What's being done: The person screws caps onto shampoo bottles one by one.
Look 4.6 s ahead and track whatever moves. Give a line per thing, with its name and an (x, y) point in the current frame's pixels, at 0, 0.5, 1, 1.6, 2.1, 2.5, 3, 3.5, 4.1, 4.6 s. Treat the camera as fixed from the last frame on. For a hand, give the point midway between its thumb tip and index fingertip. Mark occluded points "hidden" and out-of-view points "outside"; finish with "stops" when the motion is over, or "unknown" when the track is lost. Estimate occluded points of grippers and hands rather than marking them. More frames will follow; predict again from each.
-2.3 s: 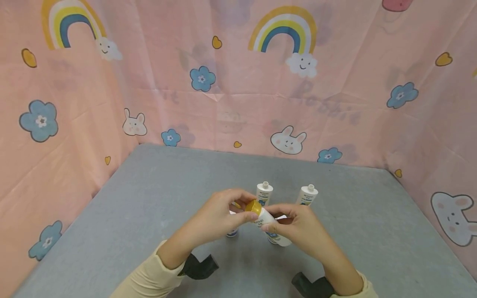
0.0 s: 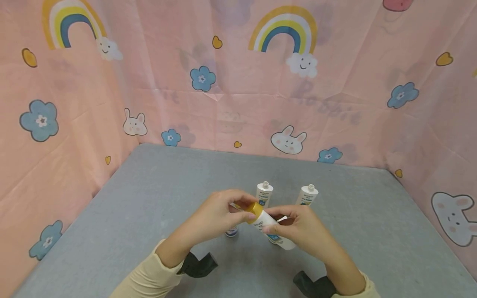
white shampoo bottle: (273, 230) (273, 230) (274, 231) (274, 231) (273, 234) (273, 237) (271, 228) (256, 197) (220, 177) (211, 191)
yellow bottle cap: (254, 211) (255, 211) (256, 211) (257, 209) (257, 211) (257, 213) (258, 202) (246, 172) (217, 157) (210, 174)
left hand: (264, 210) (263, 209) (263, 209) (263, 207) (264, 207) (264, 210) (264, 200) (253, 175) (224, 159) (216, 175)
right hand: (267, 220) (267, 220) (267, 219) (268, 218) (269, 220) (270, 222) (269, 212) (258, 182) (225, 166) (220, 179)

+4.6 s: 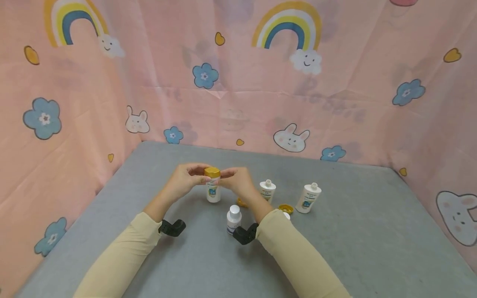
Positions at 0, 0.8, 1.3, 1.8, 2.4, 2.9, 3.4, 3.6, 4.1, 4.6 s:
white shampoo bottle: (267, 192) (267, 192) (267, 192) (267, 192) (270, 195) (273, 197) (286, 186) (290, 189) (286, 202) (281, 207)
yellow bottle cap: (241, 203) (241, 203) (241, 203) (241, 203) (246, 202) (247, 204) (249, 185) (249, 184) (249, 190) (249, 190)
left hand: (219, 173) (222, 170) (249, 184) (255, 193) (255, 199) (255, 201) (259, 183) (258, 183) (258, 191) (256, 191)
right hand: (222, 178) (232, 174) (275, 169) (279, 183) (273, 193) (276, 192) (283, 182) (283, 187) (279, 201) (274, 205)

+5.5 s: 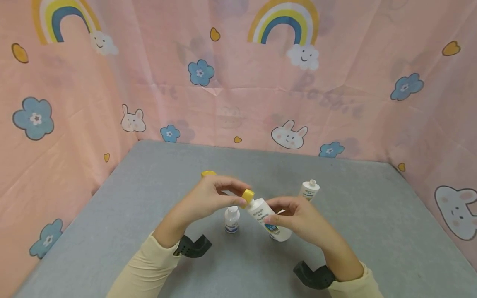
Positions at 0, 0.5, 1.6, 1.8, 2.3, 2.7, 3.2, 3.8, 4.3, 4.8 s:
white shampoo bottle: (268, 219) (269, 223) (271, 231) (271, 230) (271, 220) (271, 221) stops
yellow bottle cap: (247, 197) (250, 204) (252, 209) (251, 208) (252, 200) (252, 200) stops
left hand: (256, 196) (258, 202) (260, 208) (260, 208) (259, 193) (260, 199) stops

